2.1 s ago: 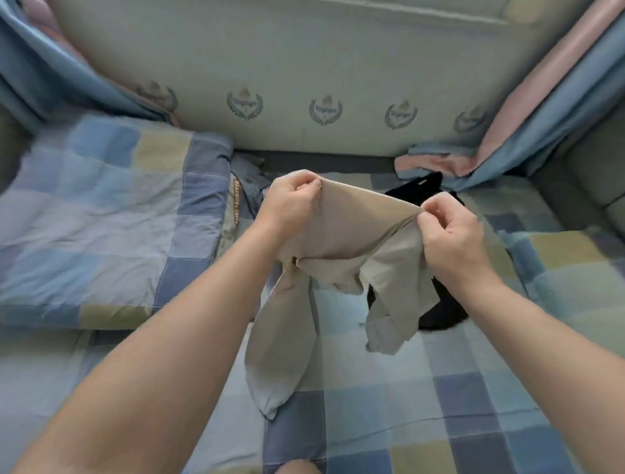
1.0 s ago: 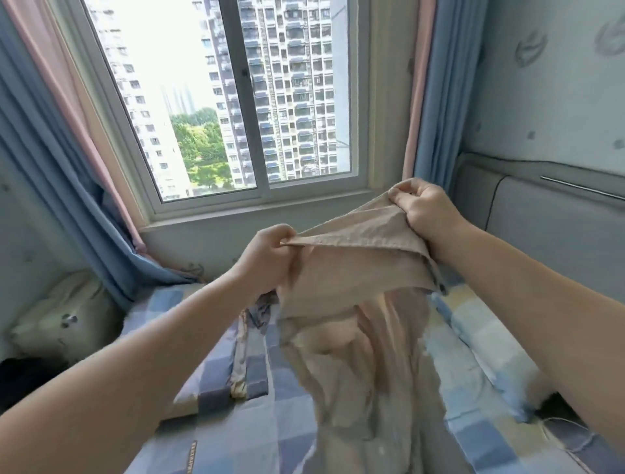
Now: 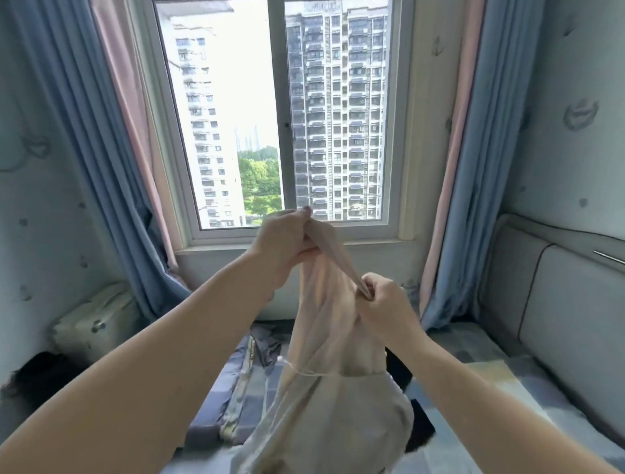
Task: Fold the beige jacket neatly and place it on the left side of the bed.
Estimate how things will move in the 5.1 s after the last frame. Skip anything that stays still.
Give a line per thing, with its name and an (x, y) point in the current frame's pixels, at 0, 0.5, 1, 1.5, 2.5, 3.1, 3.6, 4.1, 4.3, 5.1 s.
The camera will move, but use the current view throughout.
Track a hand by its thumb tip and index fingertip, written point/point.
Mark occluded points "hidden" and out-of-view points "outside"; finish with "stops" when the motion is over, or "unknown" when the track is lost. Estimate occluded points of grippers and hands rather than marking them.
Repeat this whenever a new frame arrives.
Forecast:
beige hooded jacket: (332, 371) (406, 424) (428, 451) (391, 433) (413, 442) (399, 428) (424, 450) (416, 418) (405, 410) (447, 436)
left hand: (310, 212)/(318, 220) (390, 370)/(396, 330) (357, 301)/(351, 318) (383, 373)/(383, 331) (377, 340)/(374, 367) (403, 316)/(415, 306) (395, 371)/(381, 357) (365, 323)/(367, 336) (350, 300)/(357, 315) (356, 308)/(362, 321)
right hand: (362, 295)/(364, 305) (396, 323)/(388, 329) (437, 351)/(436, 354) (394, 321)/(386, 327) (469, 340)/(470, 338) (392, 431)/(386, 415) (448, 348)/(435, 349) (443, 339)/(440, 343) (442, 375)/(438, 377) (453, 335)/(465, 342)

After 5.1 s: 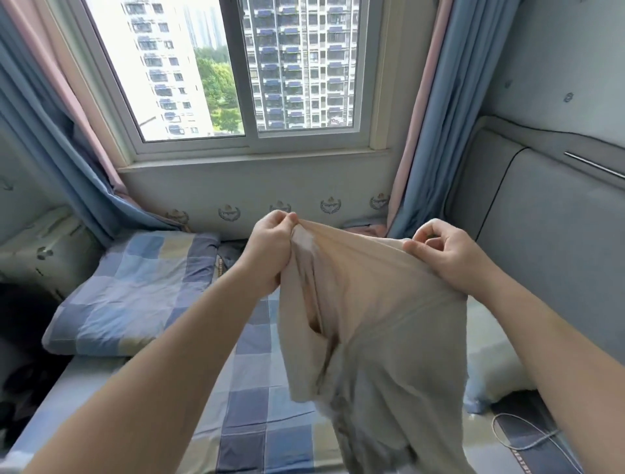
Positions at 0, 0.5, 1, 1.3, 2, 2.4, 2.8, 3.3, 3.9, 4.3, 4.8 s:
beige hooded jacket: (381, 337) (336, 328) (349, 332) (307, 324) (380, 308) (381, 309) (311, 324) (329, 346) (321, 346) (309, 346) (256, 303)
left hand: (293, 215)/(299, 229) (305, 210)/(300, 207) (325, 252)/(294, 255) (315, 198)/(312, 213) (346, 268)/(327, 249) (284, 191)/(296, 201) (321, 178)/(314, 192) (275, 259)/(276, 268) (255, 257)/(257, 250) (281, 230)/(294, 228) (145, 192)/(166, 188)
right hand: (399, 239)/(413, 246) (384, 235)/(382, 238) (435, 200)/(439, 206) (384, 246)/(386, 241) (376, 176)/(361, 180) (402, 193)/(411, 193) (329, 249)/(331, 253) (394, 232)/(396, 245) (371, 226)/(368, 235) (305, 295)/(310, 253) (347, 192)/(343, 199)

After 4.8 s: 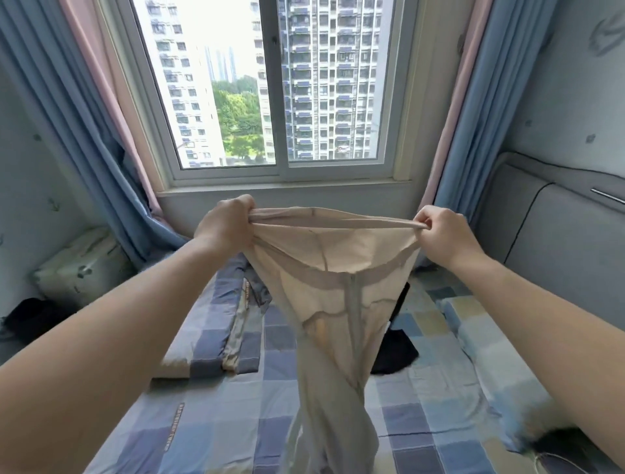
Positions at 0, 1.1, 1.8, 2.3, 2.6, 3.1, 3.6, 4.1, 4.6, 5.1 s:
beige hooded jacket: (334, 327) outside (365, 439) (318, 343) (312, 377) (317, 421) outside outside outside outside
left hand: (237, 222)/(254, 219) (104, 228)/(110, 245) (186, 177)/(193, 175) (282, 262)/(283, 263) (298, 303)/(291, 299) (326, 447)/(320, 429) outside outside outside outside
right hand: (418, 227)/(414, 232) outside (512, 216)/(519, 216) (343, 265)/(346, 267) (328, 303)/(332, 295) (358, 437)/(359, 414) outside outside outside outside

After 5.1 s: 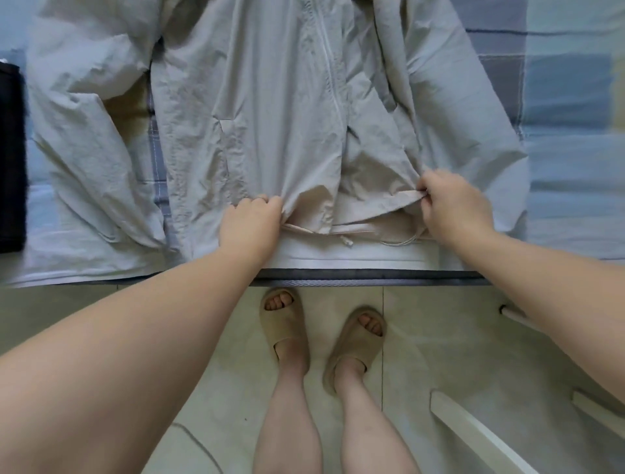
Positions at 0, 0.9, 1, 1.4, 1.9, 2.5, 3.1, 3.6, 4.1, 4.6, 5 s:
beige hooded jacket: (293, 112) (338, 123) (332, 121) (307, 136) (236, 69) (267, 25) outside outside outside outside outside
left hand: (265, 214)/(268, 210) (358, 268)/(350, 245) (319, 263)/(317, 240) (185, 270)/(195, 262) (69, 161)/(58, 137) (75, 19)/(77, 44) outside outside outside outside outside
right hand: (428, 193)/(425, 193) (455, 248)/(457, 220) (403, 255)/(398, 225) (286, 271)/(275, 244) (190, 224)/(192, 226) (157, 24)/(182, 10) outside outside outside outside outside

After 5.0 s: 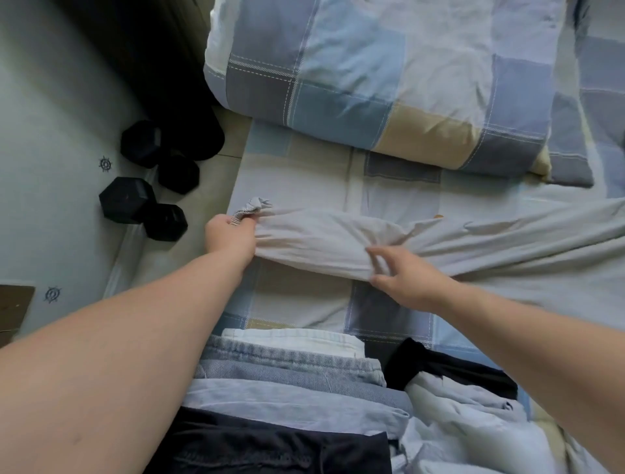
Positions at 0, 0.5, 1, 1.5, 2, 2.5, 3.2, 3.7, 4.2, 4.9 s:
beige hooded jacket: (557, 264) (599, 279) outside outside (545, 264) (513, 250) (509, 247) (512, 252) outside outside
left hand: (251, 214)/(250, 227) (347, 267)/(342, 224) (340, 185)/(320, 206) (309, 213)/(267, 201) (294, 236)/(256, 222) (236, 185)/(242, 215) (228, 212)/(213, 220) (241, 248)/(238, 212) (393, 257)/(395, 229) outside/(603, 346)
right hand: (371, 276)/(366, 249) (405, 285)/(413, 241) (493, 239)/(488, 242) (429, 290)/(426, 246) (378, 283)/(368, 246) (363, 281)/(355, 250) (362, 290)/(353, 251) (362, 295)/(353, 252) (463, 288)/(458, 253) outside

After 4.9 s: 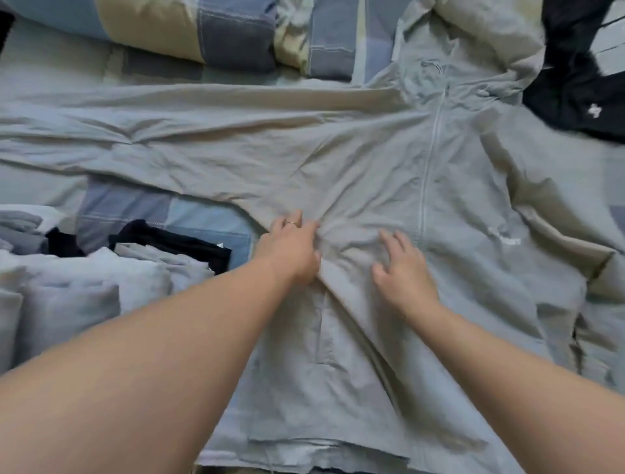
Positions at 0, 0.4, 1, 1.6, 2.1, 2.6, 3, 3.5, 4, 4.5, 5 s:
beige hooded jacket: (415, 210) (404, 259) (391, 339) (387, 351) (380, 349) (379, 323) (434, 292) (499, 272) outside outside outside
left hand: (318, 250)/(315, 222) (298, 373)/(300, 323) (260, 437)/(265, 436) (239, 461)/(259, 441) outside/(265, 473) outside/(375, 447) (575, 410)/(555, 363) outside outside outside outside
right hand: (371, 265)/(381, 232) (367, 343)/(379, 306) (354, 446)/(360, 396) outside/(353, 420) outside/(351, 466) (506, 450)/(510, 409) outside outside outside outside outside

